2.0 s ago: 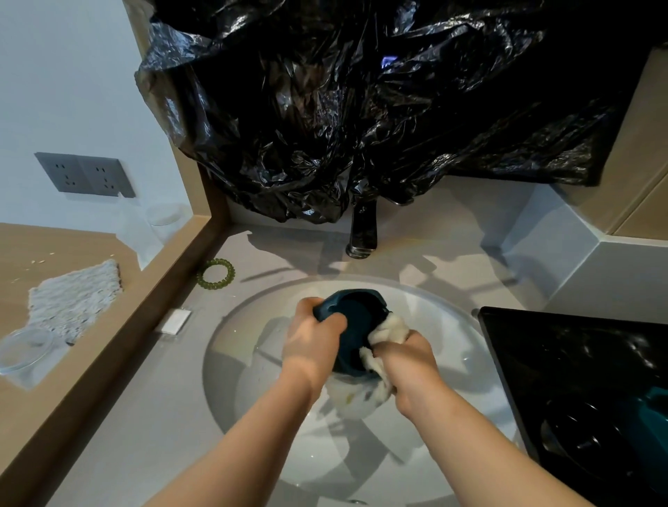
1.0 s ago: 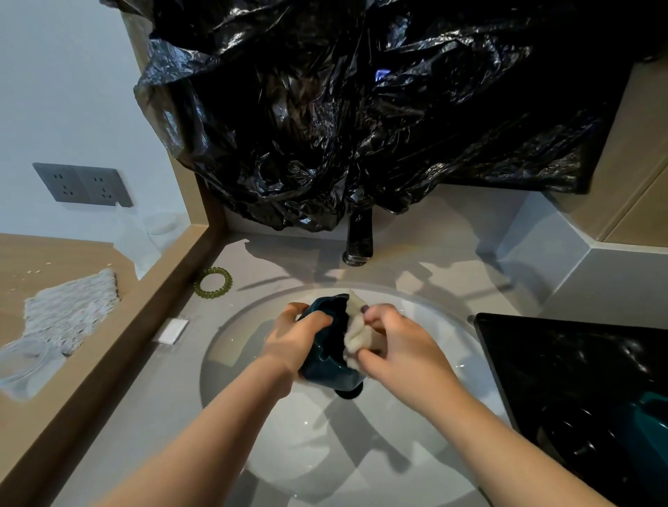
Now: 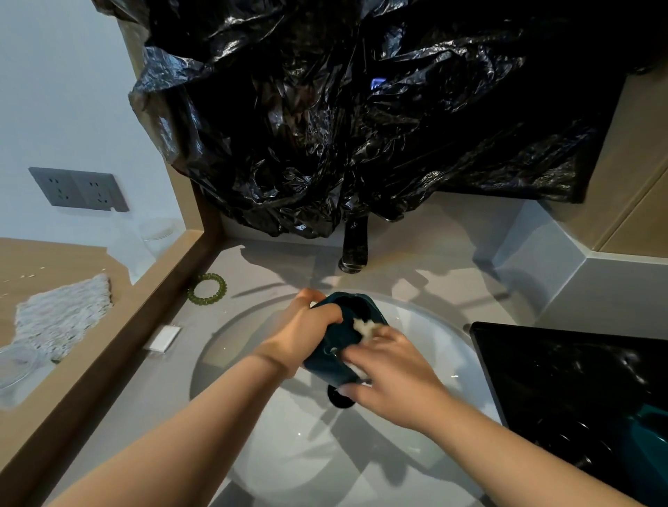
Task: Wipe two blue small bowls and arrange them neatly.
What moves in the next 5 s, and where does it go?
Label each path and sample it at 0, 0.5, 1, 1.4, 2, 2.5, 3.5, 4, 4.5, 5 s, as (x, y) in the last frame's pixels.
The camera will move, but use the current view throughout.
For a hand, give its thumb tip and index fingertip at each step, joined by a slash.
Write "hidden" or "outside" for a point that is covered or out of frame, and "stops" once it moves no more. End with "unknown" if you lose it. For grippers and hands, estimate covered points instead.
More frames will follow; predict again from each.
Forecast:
dark blue faceted bowl: (342, 337) (353, 336) (330, 351) (323, 360) (333, 351) (326, 364) (326, 380) (331, 365) (344, 360) (344, 353)
cream polka-dot cloth: (364, 333) (380, 334) (349, 359) (335, 374) (335, 389) (340, 343) (335, 393) (372, 348) (364, 319) (368, 373)
left hand: (347, 317)/(337, 303) (350, 326)/(332, 314) (336, 328)/(330, 318) (332, 338)/(327, 330) (320, 328)/(323, 326) (332, 337)/(330, 341) (324, 338)/(323, 344) (325, 331)/(320, 331) (349, 340)/(349, 320) (349, 343)/(349, 313)
right hand: (336, 377)/(333, 357) (345, 391)/(357, 386) (349, 405)/(354, 399) (334, 425)/(325, 394) (321, 393)/(326, 383) (291, 416)/(305, 332) (314, 437)/(333, 421) (364, 324)/(359, 317) (365, 328)/(357, 298) (369, 339)/(366, 337)

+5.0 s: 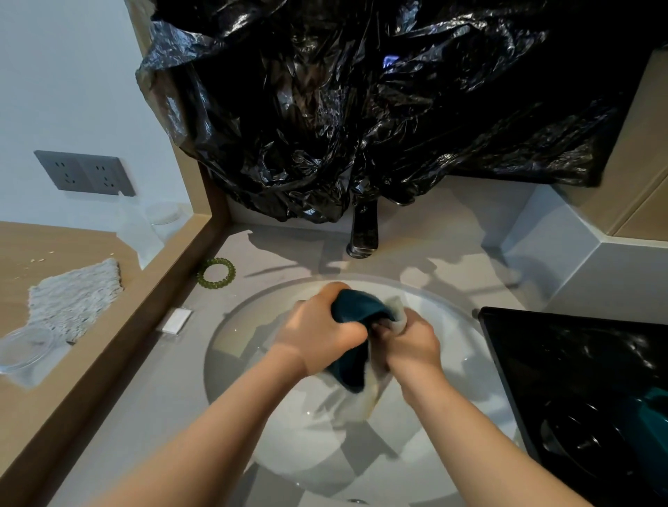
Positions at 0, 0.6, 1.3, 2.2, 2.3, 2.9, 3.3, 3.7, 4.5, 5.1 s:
dark blue faceted bowl: (356, 335) (361, 309) (366, 319) (365, 305) (367, 305) (373, 329) (365, 344) (353, 304) (350, 328) (348, 272)
cream polka-dot cloth: (378, 355) (367, 369) (398, 329) (392, 332) (394, 334) (407, 335) (372, 279) (373, 301) (356, 271) (377, 293)
left hand: (362, 325)/(361, 296) (355, 319)/(351, 278) (351, 295)/(336, 271) (347, 301)/(344, 299) (358, 305)/(349, 301) (404, 310)/(382, 339) (362, 295)/(380, 311) (332, 268)/(353, 288) (356, 261)/(365, 294) (309, 248)/(354, 250)
right hand: (379, 322)/(376, 321) (369, 338)/(362, 325) (393, 318)/(383, 313) (381, 336)/(382, 318) (387, 334)/(385, 316) (386, 282)/(372, 296) (375, 273)/(365, 261) (349, 303)/(362, 285) (356, 248)/(332, 253) (376, 282)/(378, 252)

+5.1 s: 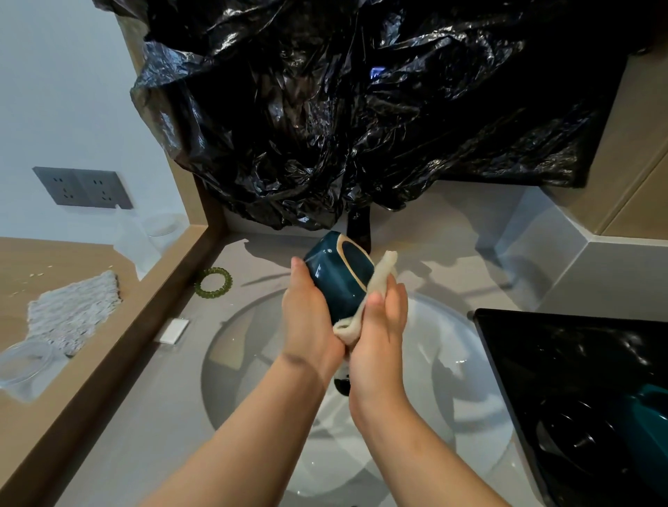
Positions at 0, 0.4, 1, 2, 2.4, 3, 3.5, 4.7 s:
dark blue faceted bowl: (340, 278) (360, 308) (357, 330) (311, 327) (313, 337) (364, 344) (385, 339) outside
cream polka-dot cloth: (368, 298) (393, 344) (400, 345) (323, 333) (334, 345) (337, 422) (434, 381) outside
left hand: (302, 255)/(346, 256) (318, 260)/(356, 270) (339, 272)/(357, 290) (305, 316)/(347, 325) (292, 307)/(330, 320) (350, 290)/(359, 334) (404, 314)/(367, 345) outside
right hand: (367, 287)/(369, 258) (394, 285)/(362, 286) (385, 285)/(376, 299) (312, 380)/(302, 364) (327, 357)/(324, 308) (361, 327)/(336, 338) (434, 304)/(418, 330) outside

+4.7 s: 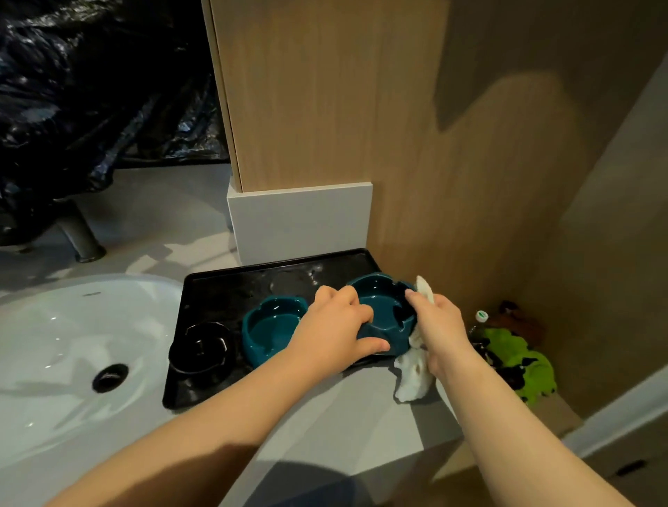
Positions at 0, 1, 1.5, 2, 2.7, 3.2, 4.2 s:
dark blue faceted bowl: (380, 313) (371, 310) (365, 315) (365, 315) (365, 315) (365, 315) (354, 275)
teal faceted bowl: (274, 329) (274, 329) (274, 329) (274, 329) (274, 329) (274, 329) (292, 280)
cream polka-dot cloth: (416, 358) (400, 361) (323, 390) (316, 396) (313, 408) (317, 416) (317, 416)
left hand: (392, 339)/(369, 319) (386, 320)/(366, 285) (304, 336)/(304, 336) (255, 351)/(261, 343) (235, 413)/(247, 418) (272, 372)/(267, 379) (304, 291)/(296, 288)
right hand: (406, 289)/(404, 295) (400, 340)/(395, 330) (350, 352)/(348, 354) (338, 368)/(345, 374) (362, 376)/(361, 381) (361, 343)/(360, 350) (348, 290)/(344, 278)

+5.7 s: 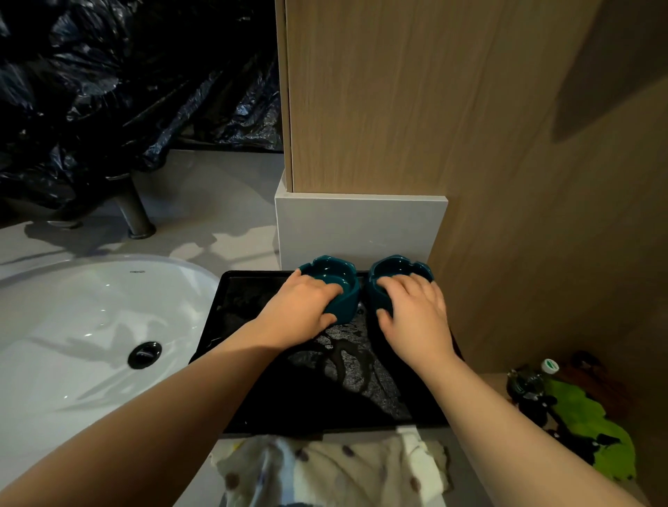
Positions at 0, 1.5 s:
dark blue faceted bowl: (400, 285) (385, 284)
left hand: (339, 312)/(341, 287) (251, 293)/(255, 282)
right hand: (379, 303)/(375, 274) (267, 313)/(269, 307)

